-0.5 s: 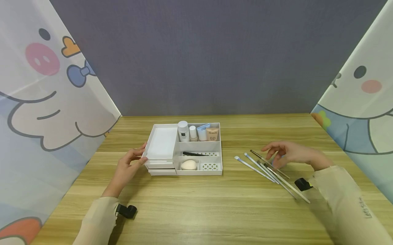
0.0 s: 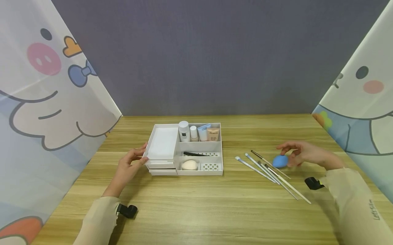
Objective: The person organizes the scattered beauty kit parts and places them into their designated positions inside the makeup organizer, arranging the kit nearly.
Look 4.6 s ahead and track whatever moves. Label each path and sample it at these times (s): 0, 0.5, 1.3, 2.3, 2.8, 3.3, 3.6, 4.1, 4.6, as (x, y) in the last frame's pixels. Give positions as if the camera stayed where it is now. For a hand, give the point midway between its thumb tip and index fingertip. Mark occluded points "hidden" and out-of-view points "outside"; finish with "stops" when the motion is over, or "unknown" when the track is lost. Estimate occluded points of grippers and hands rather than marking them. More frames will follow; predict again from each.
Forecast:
blue makeup sponge: (280, 161) (280, 161) (278, 156) (253, 148) (241, 154) (228, 157) (223, 157) (215, 158) (211, 163)
right hand: (286, 159) (287, 162) (285, 159) (260, 153) (247, 158) (233, 163) (228, 163) (218, 165) (213, 168)

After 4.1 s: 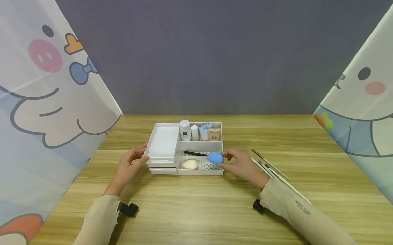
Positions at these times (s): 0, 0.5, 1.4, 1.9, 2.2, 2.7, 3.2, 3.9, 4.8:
right hand: (219, 165) (214, 167) (221, 166) (235, 159) (243, 159) (253, 168) (256, 173) (256, 177) (248, 168)

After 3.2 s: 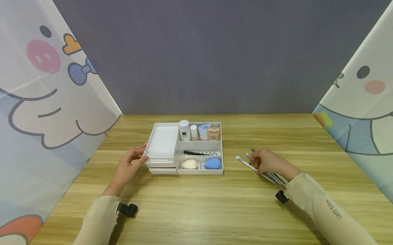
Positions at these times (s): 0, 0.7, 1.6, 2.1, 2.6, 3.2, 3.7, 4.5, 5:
white makeup brush with wider tip: (255, 169) (254, 172) (248, 166) (242, 157) (234, 149) (216, 146) (205, 141) (185, 139) (170, 135)
right hand: (256, 172) (255, 176) (248, 168) (242, 158) (234, 150) (216, 147) (204, 142) (182, 139) (168, 135)

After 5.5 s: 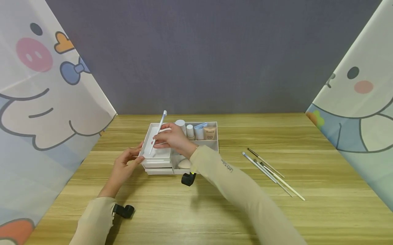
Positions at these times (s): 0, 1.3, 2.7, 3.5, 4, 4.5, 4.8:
white makeup brush with wider tip: (157, 133) (149, 142) stops
right hand: (153, 134) (143, 147) (158, 142) (189, 148) (210, 156) (233, 158) (243, 159)

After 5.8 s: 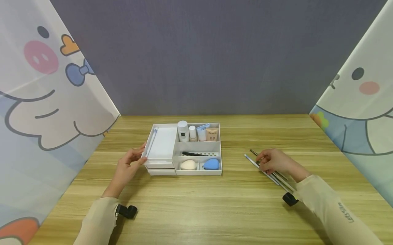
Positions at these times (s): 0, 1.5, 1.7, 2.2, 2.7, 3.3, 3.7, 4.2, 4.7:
white makeup brush with small tip: (262, 169) (259, 172) (256, 171) (248, 165) (238, 162) (225, 159) (217, 157) (205, 155) (193, 151)
right hand: (260, 168) (255, 173) (253, 170) (246, 162) (238, 159) (225, 157) (217, 155) (205, 153) (192, 147)

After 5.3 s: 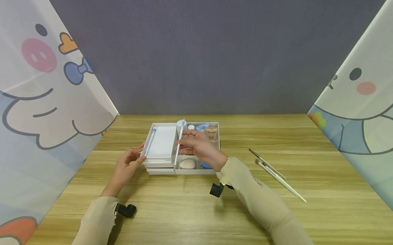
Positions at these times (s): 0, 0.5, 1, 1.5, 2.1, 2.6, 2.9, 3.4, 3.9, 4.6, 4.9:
white makeup brush with small tip: (179, 144) (171, 136) (163, 133) (157, 134) (156, 137) (153, 143) stops
right hand: (178, 138) (169, 133) (160, 130) (153, 133) (152, 138) (151, 139) (151, 137) (156, 134) (166, 140) (187, 147) (202, 152)

